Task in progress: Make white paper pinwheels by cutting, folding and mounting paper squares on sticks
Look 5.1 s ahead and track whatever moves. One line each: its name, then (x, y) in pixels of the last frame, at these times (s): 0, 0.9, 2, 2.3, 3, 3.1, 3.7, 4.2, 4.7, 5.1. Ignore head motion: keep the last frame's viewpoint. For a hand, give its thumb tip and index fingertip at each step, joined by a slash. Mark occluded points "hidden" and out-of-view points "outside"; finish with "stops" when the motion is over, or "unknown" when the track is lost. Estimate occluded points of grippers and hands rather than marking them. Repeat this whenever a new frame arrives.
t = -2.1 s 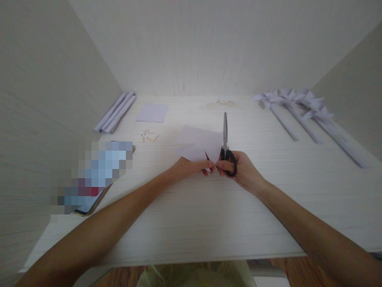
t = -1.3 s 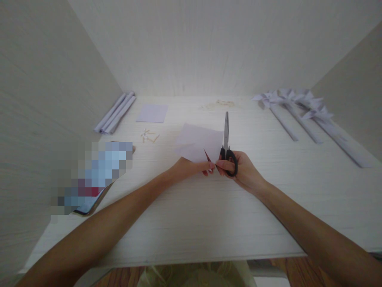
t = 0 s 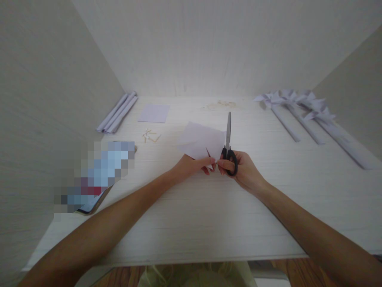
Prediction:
black-handled scissors: (228, 147) (224, 153) (224, 154) (224, 154) (236, 140) (238, 139) (247, 138) (256, 136) (239, 144) (239, 143)
white paper square with diagonal slits: (202, 142) (175, 132) (177, 133) (177, 133) (185, 133) (194, 137) (214, 138) (216, 145) (203, 129) (201, 132)
left hand: (217, 160)/(216, 164) (195, 137)/(198, 141) (196, 137)/(199, 143) (196, 138)/(198, 142) (204, 142)/(206, 149) (210, 148)/(212, 156) (206, 146)/(211, 145) (213, 161)/(213, 155) (211, 146)/(208, 142) (212, 148)/(208, 143)
right hand: (216, 161)/(220, 166) (231, 162)/(234, 161) (231, 163)/(236, 162) (231, 163)/(235, 162) (224, 153)/(229, 158) (225, 152)/(226, 154) (227, 152)/(232, 148) (234, 144)/(237, 141) (218, 153)/(224, 154) (217, 156)/(222, 155)

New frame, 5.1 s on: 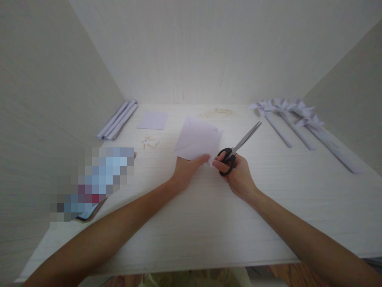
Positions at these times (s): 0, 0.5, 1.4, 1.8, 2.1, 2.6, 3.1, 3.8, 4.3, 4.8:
black-handled scissors: (234, 150) (234, 153) (234, 152) (234, 151) (233, 151) (214, 167) (212, 170) stops
white paper square with diagonal slits: (199, 140) (200, 140) (200, 144) (200, 143) (198, 140) (175, 130) stops
left hand: (209, 154)/(206, 149) (210, 156)/(205, 150) (211, 157)/(205, 153) (211, 156)/(206, 151) (208, 154)/(206, 154) (190, 140)/(188, 137) (191, 140)/(190, 137) (192, 141)/(190, 139) stops
right hand: (213, 163)/(219, 161) (209, 167)/(218, 163) (212, 161)/(219, 162) (212, 161)/(219, 162) (212, 160)/(218, 162) (210, 173)/(222, 187) (209, 180)/(223, 190) (209, 181)/(222, 189) (209, 179)/(224, 189) (207, 176)/(220, 191)

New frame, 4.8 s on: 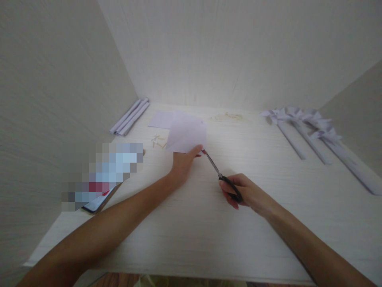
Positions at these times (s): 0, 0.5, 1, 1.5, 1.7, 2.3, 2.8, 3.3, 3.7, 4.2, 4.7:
black-handled scissors: (220, 175) (219, 174) (218, 174) (217, 174) (217, 174) (217, 174) (220, 173) (237, 157) stops
white paper square with diagonal slits: (187, 134) (185, 136) (184, 136) (184, 136) (183, 136) (183, 136) (182, 136) (207, 142) stops
left hand: (202, 145)/(200, 144) (201, 145)/(196, 142) (200, 145)/(197, 145) (200, 145)/(196, 144) (200, 145)/(195, 143) (200, 144)/(195, 144) (200, 144)/(197, 143) (218, 158)/(216, 159) (220, 160)/(219, 164) (220, 161)/(218, 160) (220, 161)/(219, 158)
right hand: (216, 181)/(228, 198) (215, 181)/(227, 198) (213, 181)/(227, 198) (212, 181)/(227, 197) (212, 181)/(225, 198) (211, 181)/(226, 197) (214, 180)/(227, 196) (222, 165)/(221, 168) (222, 166)/(222, 174) (221, 169)/(224, 174) (221, 169)/(224, 171)

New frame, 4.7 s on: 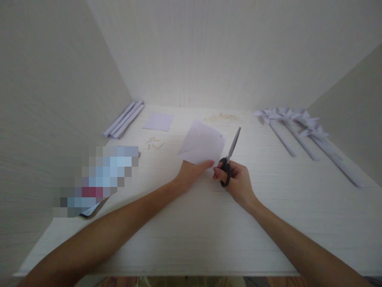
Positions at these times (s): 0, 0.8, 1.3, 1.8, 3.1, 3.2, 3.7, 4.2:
black-handled scissors: (229, 159) (252, 147) (235, 154) (231, 156) stops
white paper square with diagonal slits: (202, 144) (211, 150) (202, 149) (199, 147) (202, 147) stops
left hand: (213, 161)/(212, 158) (212, 162)/(210, 158) (209, 157)/(205, 148) (209, 156)/(206, 153) (212, 160)/(209, 156) (212, 160)/(210, 157) (212, 159)/(211, 159) (213, 159)/(212, 166)
right hand: (214, 169)/(217, 171) (233, 154)/(236, 159) (219, 161)/(220, 162) (214, 169)/(217, 166) (209, 172)/(216, 173) (210, 171)/(216, 173) (213, 166)/(217, 174) (213, 166)/(218, 174)

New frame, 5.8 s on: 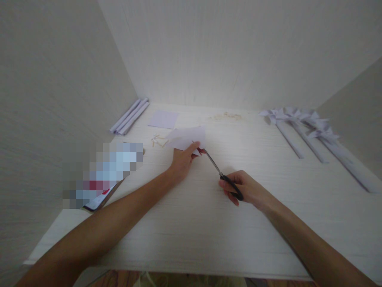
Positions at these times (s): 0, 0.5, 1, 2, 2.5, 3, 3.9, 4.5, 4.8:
black-handled scissors: (220, 173) (220, 173) (220, 173) (220, 171) (220, 171) (220, 171) (231, 160) (237, 157) (237, 157)
white paper square with diagonal slits: (187, 139) (188, 139) (188, 138) (185, 139) (185, 140) (185, 140) (192, 141) (207, 151) (206, 149)
left hand: (200, 142)/(199, 144) (200, 142)/(199, 144) (201, 142)/(199, 143) (201, 143)/(200, 146) (201, 143)/(199, 145) (200, 143)/(199, 145) (207, 147)/(204, 148) (219, 159)/(216, 163) (222, 163)/(221, 167)
right hand: (216, 184)/(231, 196) (215, 184)/(230, 196) (215, 184)/(230, 195) (216, 180)/(230, 195) (214, 179)/(229, 194) (214, 180)/(229, 195) (220, 168)/(225, 180) (222, 165)/(223, 171) (222, 165)/(223, 172)

